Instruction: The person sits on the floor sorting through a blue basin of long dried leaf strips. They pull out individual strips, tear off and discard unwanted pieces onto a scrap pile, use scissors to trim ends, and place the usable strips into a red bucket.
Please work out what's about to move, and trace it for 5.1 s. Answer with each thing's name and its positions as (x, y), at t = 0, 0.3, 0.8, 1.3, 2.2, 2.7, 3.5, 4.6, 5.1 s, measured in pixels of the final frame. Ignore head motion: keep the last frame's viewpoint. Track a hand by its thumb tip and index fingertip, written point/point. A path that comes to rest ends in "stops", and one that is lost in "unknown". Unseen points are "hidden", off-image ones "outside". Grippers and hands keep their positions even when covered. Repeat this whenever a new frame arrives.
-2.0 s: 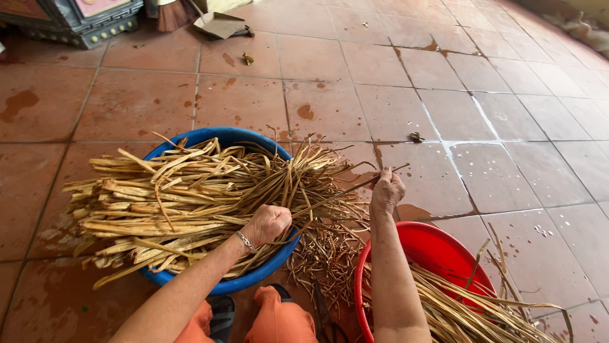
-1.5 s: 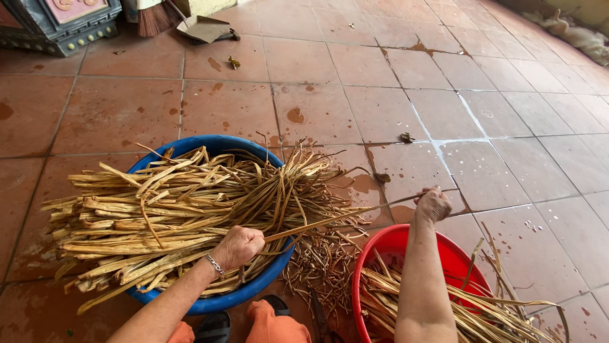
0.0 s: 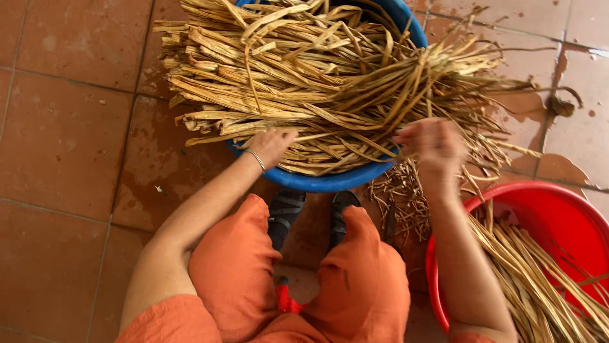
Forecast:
black scissors: (389, 229) (389, 229) (389, 229) (389, 229) (404, 253) (402, 156) (403, 186) hidden hidden
long dried leaf strip: (344, 136) (321, 157) (326, 151) (369, 162) (355, 144) (387, 108) (380, 137) hidden hidden
left hand: (276, 144)/(291, 135) (305, 166)/(306, 148) (308, 155)/(305, 149) (364, 153)/(367, 155) (373, 123)/(368, 125) (384, 115)/(383, 110) (373, 142)/(373, 140) (450, 124)/(456, 111) (429, 128)/(438, 116)
right hand: (422, 127)/(414, 132) (327, 156)/(328, 151) (335, 136)/(333, 129) (413, 161)/(414, 145) (391, 233)/(406, 223) (373, 161)/(376, 153) (403, 198)/(395, 180) unknown

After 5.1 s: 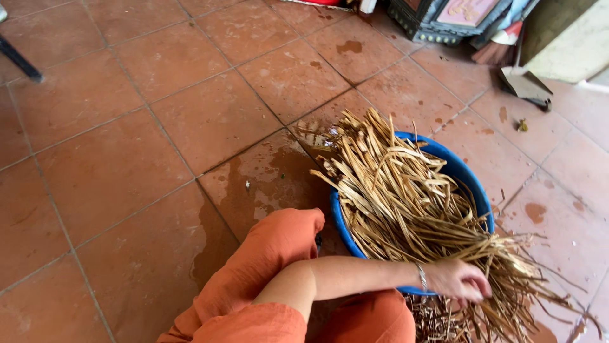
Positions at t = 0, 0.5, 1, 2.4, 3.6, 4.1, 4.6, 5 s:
long dried leaf strip: hidden hidden hidden (406, 280) outside outside outside (445, 299)
left hand: (486, 301)/(494, 298) (391, 243)/(391, 244) (385, 238)/(389, 237) (341, 249)/(341, 254) (488, 342)/(477, 337) (452, 299)/(441, 298) (397, 266)/(396, 268) (364, 231)/(365, 234)

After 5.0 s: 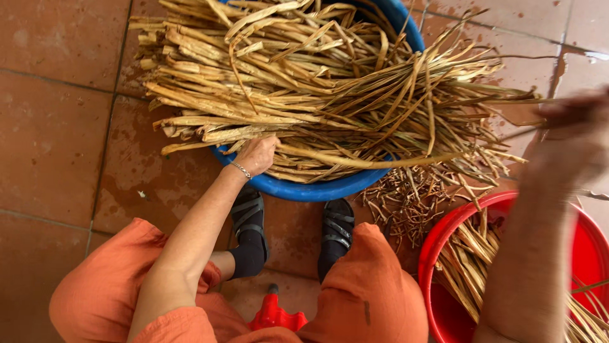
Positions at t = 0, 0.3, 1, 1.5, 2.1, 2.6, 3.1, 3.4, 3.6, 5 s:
black scissors: (380, 274) (380, 274) (380, 274) (380, 274) (380, 274) (373, 266) (384, 272) (391, 280) (391, 276) (391, 259)
long dried leaf strip: (390, 163) (315, 137) (313, 142) (342, 141) (378, 173) (367, 181) (368, 191) (372, 199) (368, 206) (392, 92)
left hand: (278, 141)/(282, 142) (287, 148)/(289, 143) (276, 141)/(272, 143) (249, 119)/(258, 97) (375, 174)/(374, 174) (370, 185)/(370, 184) (372, 194)/(371, 192) (378, 201)/(377, 201) (376, 211)/(374, 211) (399, 102)/(400, 104)
right hand: outside/(565, 104) (334, 137)/(337, 134) (344, 125)/(340, 121) (492, 116)/(486, 115) (378, 217)/(383, 213) (361, 276)/(380, 266) (371, 262)/(390, 257) (391, 286)/(382, 256) (390, 276)/(379, 250) (388, 265)/(387, 250)

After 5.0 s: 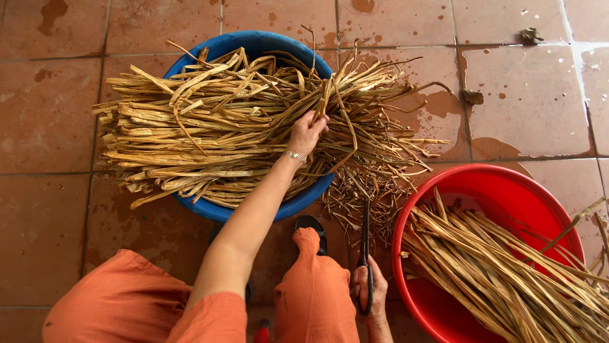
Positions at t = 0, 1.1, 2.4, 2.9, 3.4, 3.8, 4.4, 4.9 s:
black scissors: (364, 259) (345, 248) (354, 262) (358, 266) stops
long dried leaf strip: (319, 112) (293, 199) (314, 155) (357, 213) (500, 285) hidden hidden hidden
long dried leaf strip: hidden hidden hidden hidden hidden (287, 180) (290, 189) (317, 181)
left hand: (326, 119)/(329, 120) (294, 202)/(299, 202) (313, 165)/(313, 134) (333, 205)/(350, 170) (280, 173)/(285, 161) (263, 171)/(266, 172) (273, 188)/(278, 192) (332, 183)/(333, 168)
right hand: (363, 266)/(362, 253) (355, 255)/(338, 225) (349, 252)/(358, 244) (376, 217)/(367, 211) outside outside/(577, 331) (342, 199)/(330, 197) (346, 161)/(344, 160)

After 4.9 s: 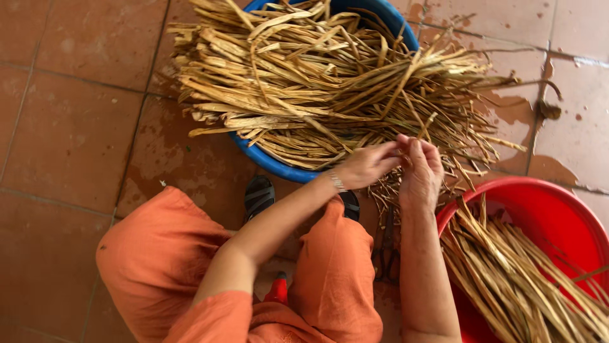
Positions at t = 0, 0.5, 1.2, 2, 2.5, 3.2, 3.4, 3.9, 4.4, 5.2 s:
long dried leaf strip: (381, 157) (403, 160) (445, 173) (410, 160) (325, 147) hidden hidden hidden hidden hidden
long dried leaf strip: hidden hidden hidden hidden hidden (371, 146) (390, 140) (361, 153) (343, 149) (404, 153)
left hand: (398, 163)/(401, 148) (432, 165)/(424, 169) (351, 158)/(343, 162) (283, 143)/(284, 137) (287, 143)/(294, 134) (360, 143)/(360, 136) (342, 133)/(348, 131) (326, 141)/(331, 147) (285, 136)/(287, 143) (397, 159)/(391, 163)
right hand: (420, 144)/(417, 143) (487, 144)/(481, 149) (607, 175)/(601, 184) unknown

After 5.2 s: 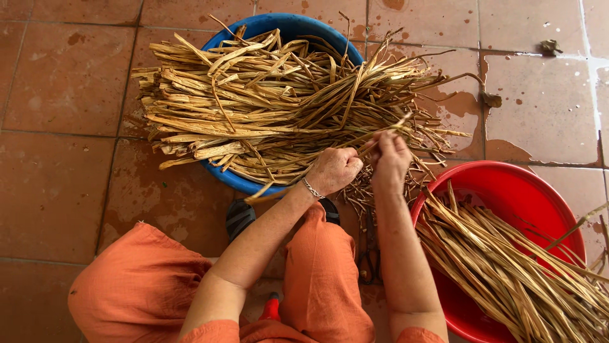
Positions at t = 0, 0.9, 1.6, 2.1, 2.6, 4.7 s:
long dried leaf strip: (362, 152) (396, 160) (402, 177) (403, 203) (396, 237) (406, 170)
left hand: (356, 159)/(352, 164) (309, 167)/(304, 172) (284, 171)/(280, 174) (277, 172)/(283, 168) (376, 152)/(373, 150) (280, 176)/(284, 174)
right hand: (390, 130)/(381, 134) (520, 142)/(511, 140) (572, 162)/(566, 164) (582, 195)/(575, 202) (440, 156)/(433, 159) unknown

